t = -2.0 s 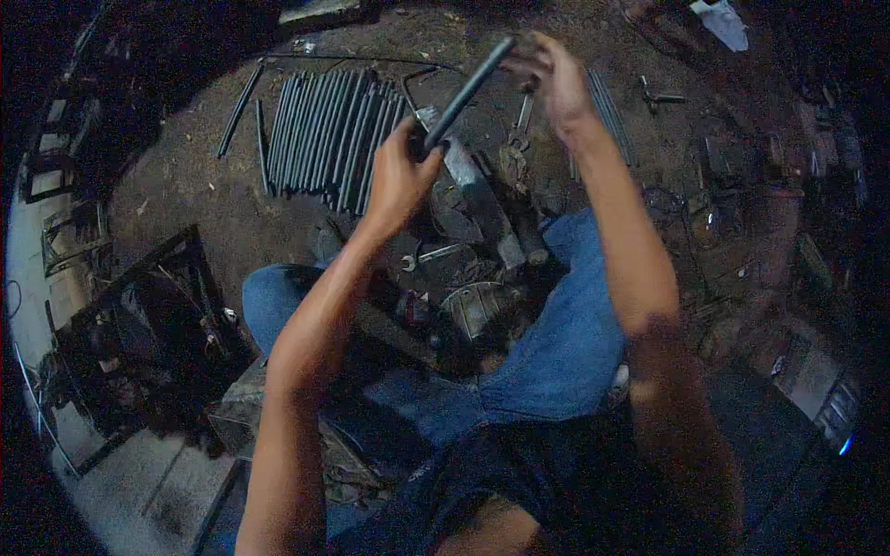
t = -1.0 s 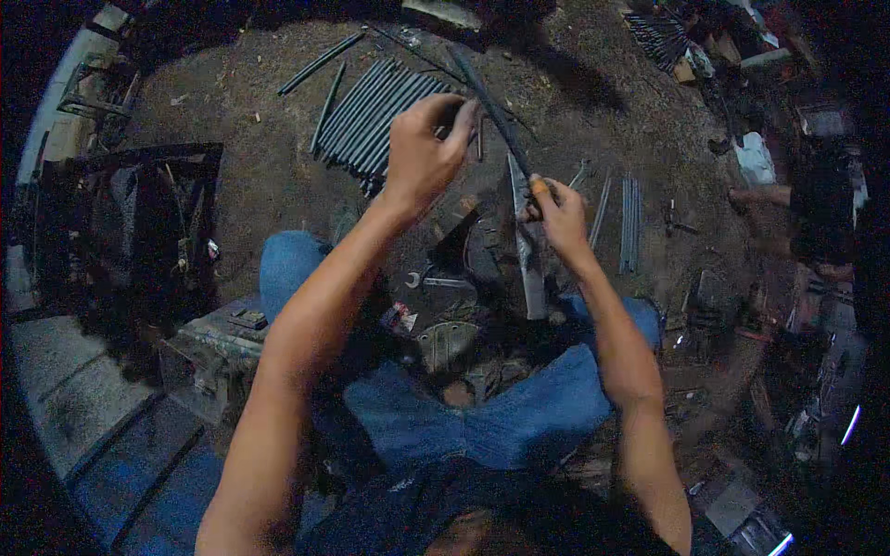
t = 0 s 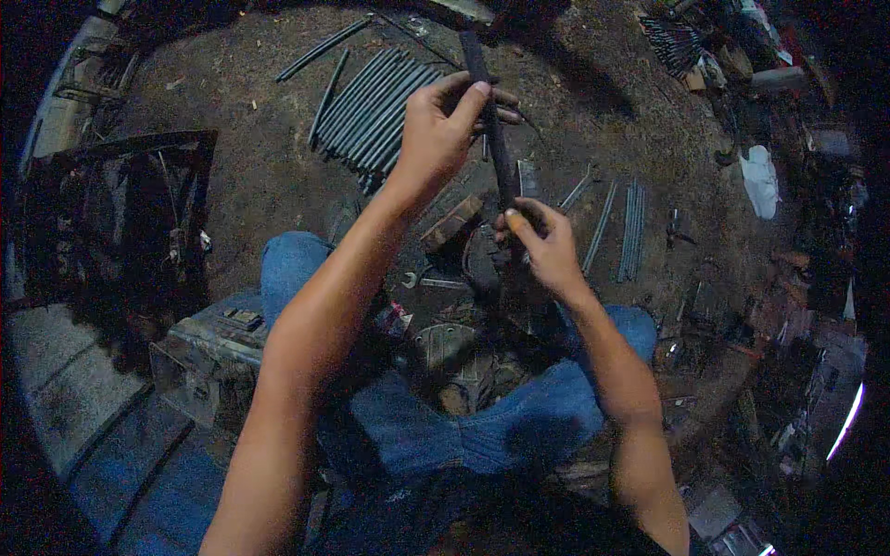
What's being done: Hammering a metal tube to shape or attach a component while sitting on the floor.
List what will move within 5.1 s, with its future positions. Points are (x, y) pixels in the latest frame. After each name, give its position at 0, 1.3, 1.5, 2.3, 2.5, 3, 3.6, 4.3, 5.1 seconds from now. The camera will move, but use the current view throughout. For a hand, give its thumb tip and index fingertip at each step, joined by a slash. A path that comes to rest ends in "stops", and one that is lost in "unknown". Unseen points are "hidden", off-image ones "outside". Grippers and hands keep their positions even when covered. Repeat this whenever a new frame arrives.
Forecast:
grey metal tube: (501, 164) (495, 183) (494, 183) (491, 191) (486, 192) (486, 197) (493, 188) (503, 183) (504, 182)
left hand: (488, 86)/(495, 87) (499, 91)/(512, 97) (501, 93)/(514, 97) (502, 93)/(508, 104) (498, 95)/(510, 107) (490, 97)/(519, 106) (493, 88)/(521, 95) (524, 111)/(503, 92) (517, 112)/(506, 102)
right hand: (511, 214)/(506, 204) (494, 229)/(503, 216) (491, 232)/(500, 219) (479, 246)/(488, 234) (473, 256)/(480, 237) (469, 262)/(484, 249) (480, 242)/(490, 212) (495, 222)/(503, 203) (497, 221)/(503, 198)

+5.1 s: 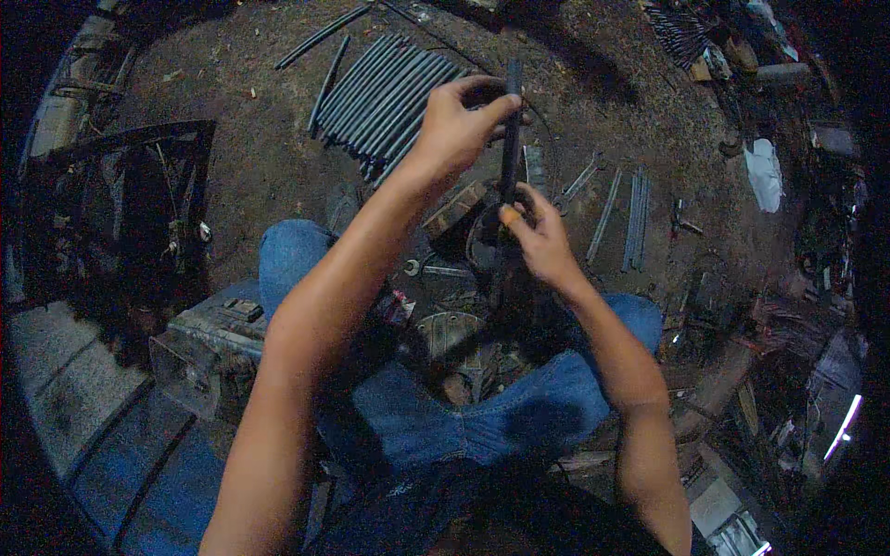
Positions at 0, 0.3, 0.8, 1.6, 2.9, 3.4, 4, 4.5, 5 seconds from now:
left hand: (523, 98)/(511, 88) (527, 113)/(507, 96) (543, 165)/(524, 147) (458, 70)/(442, 80) (434, 77)/(434, 77) (448, 101)/(442, 105) (444, 119)/(433, 124) (447, 122)/(437, 126) (449, 127)/(440, 130)
right hand: (501, 210)/(507, 186) (499, 212)/(505, 187) (496, 227)/(489, 221) (365, 116)/(357, 99) (477, 106)/(474, 107) (596, 235)/(592, 236) (610, 237)/(623, 242) (612, 242)/(626, 245) (607, 244)/(615, 248)

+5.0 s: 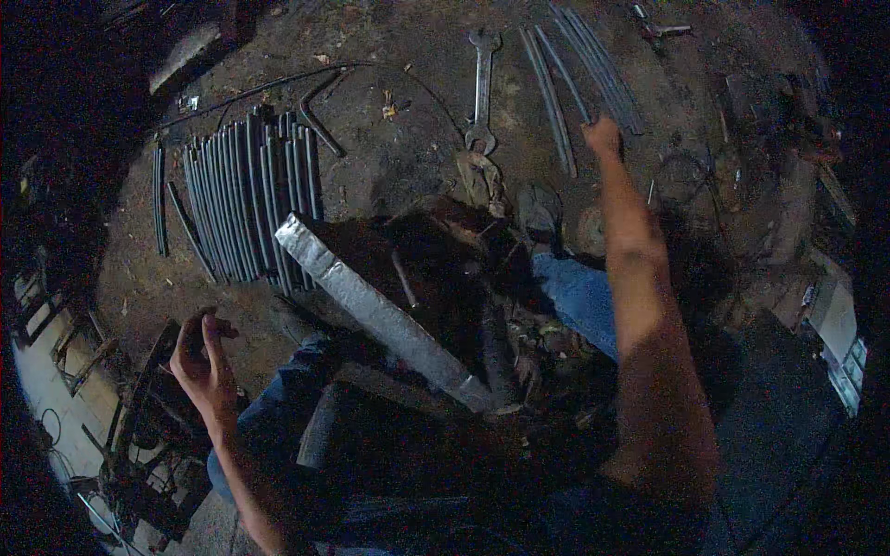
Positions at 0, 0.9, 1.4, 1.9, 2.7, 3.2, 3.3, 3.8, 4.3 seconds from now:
grey metal tube: (566, 78) (600, 56) (363, 516) (300, 447) (332, 446) (355, 435) (361, 441) (383, 446) (383, 446)
left hand: (200, 319)/(208, 313) (196, 382)/(194, 350) (235, 485)/(250, 426) (280, 525)/(283, 491) (297, 523)/(261, 469) (320, 503)/(291, 450) (324, 500)/(290, 447) (349, 496)/(310, 427) (378, 474)/(379, 428)
right hand: (583, 125)/(597, 122) (622, 103)/(624, 130) (473, 524)/(476, 497) (404, 436)/(406, 399) (402, 430)/(396, 395) (408, 427)/(406, 392) (403, 435)/(399, 400) (404, 446)/(398, 419) (401, 455)/(391, 441)

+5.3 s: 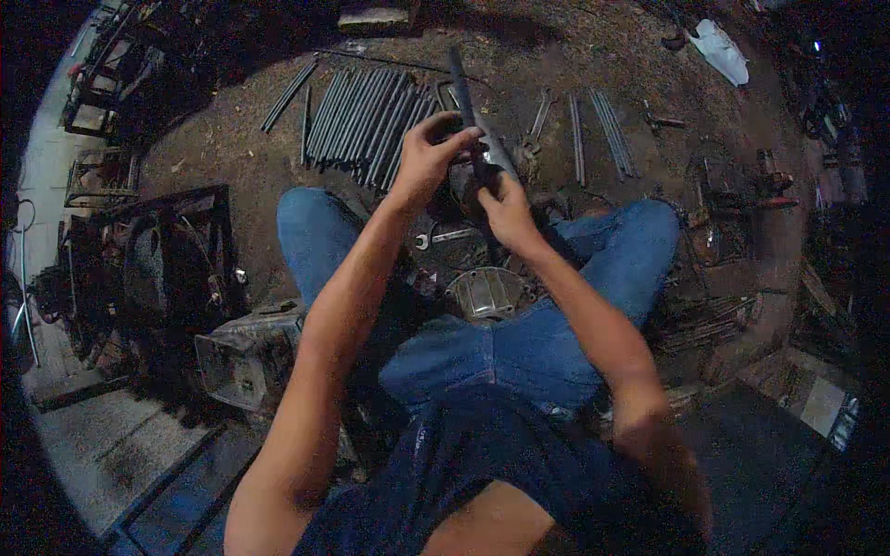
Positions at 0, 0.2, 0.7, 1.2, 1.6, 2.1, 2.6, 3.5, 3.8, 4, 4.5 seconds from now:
grey metal tube: (477, 153) (468, 147) (450, 128) (494, 135) (509, 137) (507, 138) (537, 140) (536, 144) (536, 146) (536, 149) (528, 151)
left hand: (476, 132)/(463, 119) (463, 119)/(458, 112) (394, 117)/(411, 122) (437, 135)/(457, 149) (446, 142)/(460, 153) (447, 147)/(466, 152) (499, 165)/(512, 181) (504, 188)/(503, 171) (516, 188)/(506, 170) (510, 186)/(505, 173) (498, 169)/(510, 190)
right hand: (475, 188)/(477, 180) (477, 186)/(480, 175) (493, 156)/(481, 156) (516, 136)/(509, 133) (535, 128)/(531, 124) (541, 123)/(537, 126) (565, 121)/(564, 117) (557, 127)/(554, 118) (558, 126)/(557, 120) (557, 126)/(556, 119) (540, 134)/(541, 126)

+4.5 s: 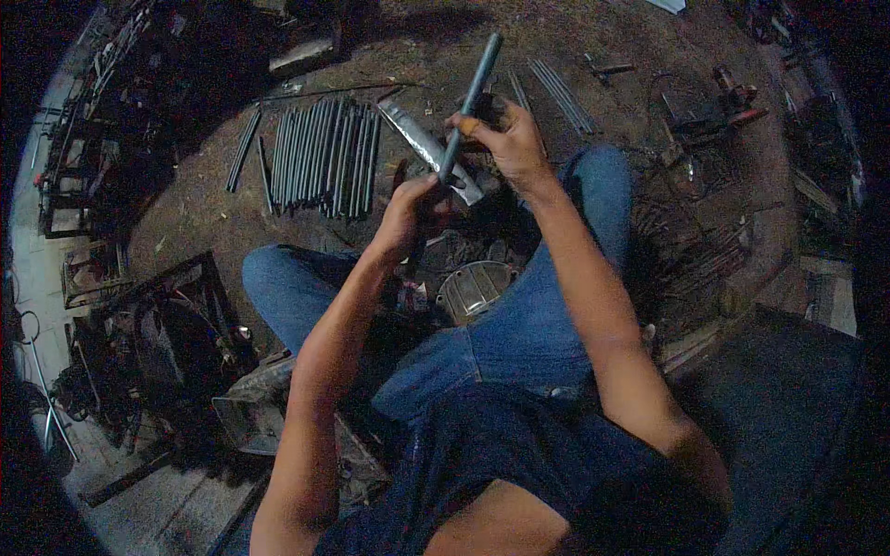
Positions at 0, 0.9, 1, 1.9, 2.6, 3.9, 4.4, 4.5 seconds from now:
grey metal tube: (453, 145) (452, 151) (451, 152) (422, 165) (413, 205) (418, 214) stops
left hand: (429, 171)/(449, 188) (434, 174)/(452, 191) (438, 172)/(454, 187) (424, 179)/(426, 185) (416, 204)/(419, 218) (420, 209)/(423, 229) (421, 212)/(418, 222) (419, 213)/(417, 225)
right hand: (459, 124)/(460, 116) (457, 126)/(463, 119) (458, 125)/(462, 116) (468, 111)/(467, 112) (487, 166)/(494, 173) (467, 185)/(471, 197) stops

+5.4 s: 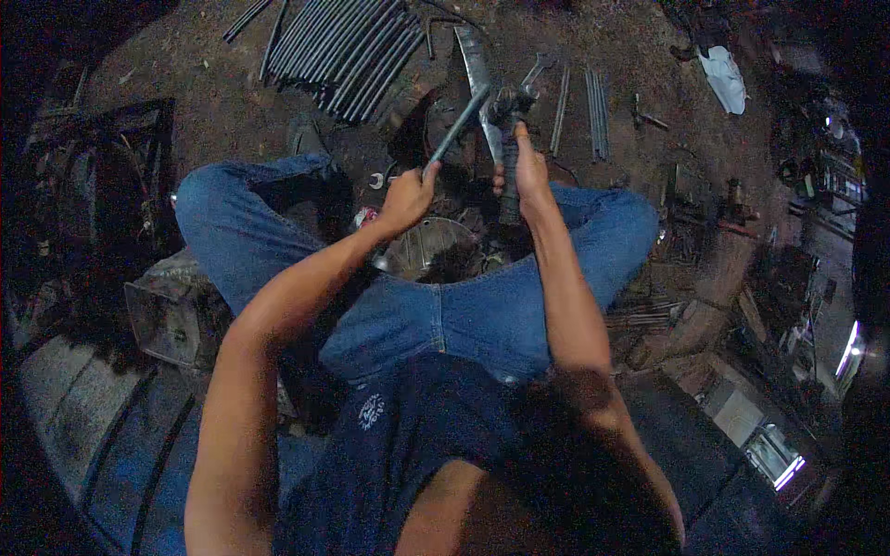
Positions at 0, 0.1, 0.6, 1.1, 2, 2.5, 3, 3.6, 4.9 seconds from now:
hammer with black wrapped handle: (510, 153) (514, 142) (522, 111) (510, 153) (523, 141) (536, 125) (523, 128) (515, 156) (584, 105)
left hand: (438, 164)/(422, 189) (440, 164)/(423, 187) (436, 168)/(418, 194) (436, 170)/(419, 191) (430, 172)/(414, 187) stops
right hand: (519, 124)/(501, 155) (524, 111)/(503, 142) (596, 55)/(543, 75) (523, 130)/(499, 157) (549, 121)/(510, 143) (570, 89)/(529, 118) (552, 97)/(511, 110) (533, 127)/(505, 156) (603, 82)/(563, 95)

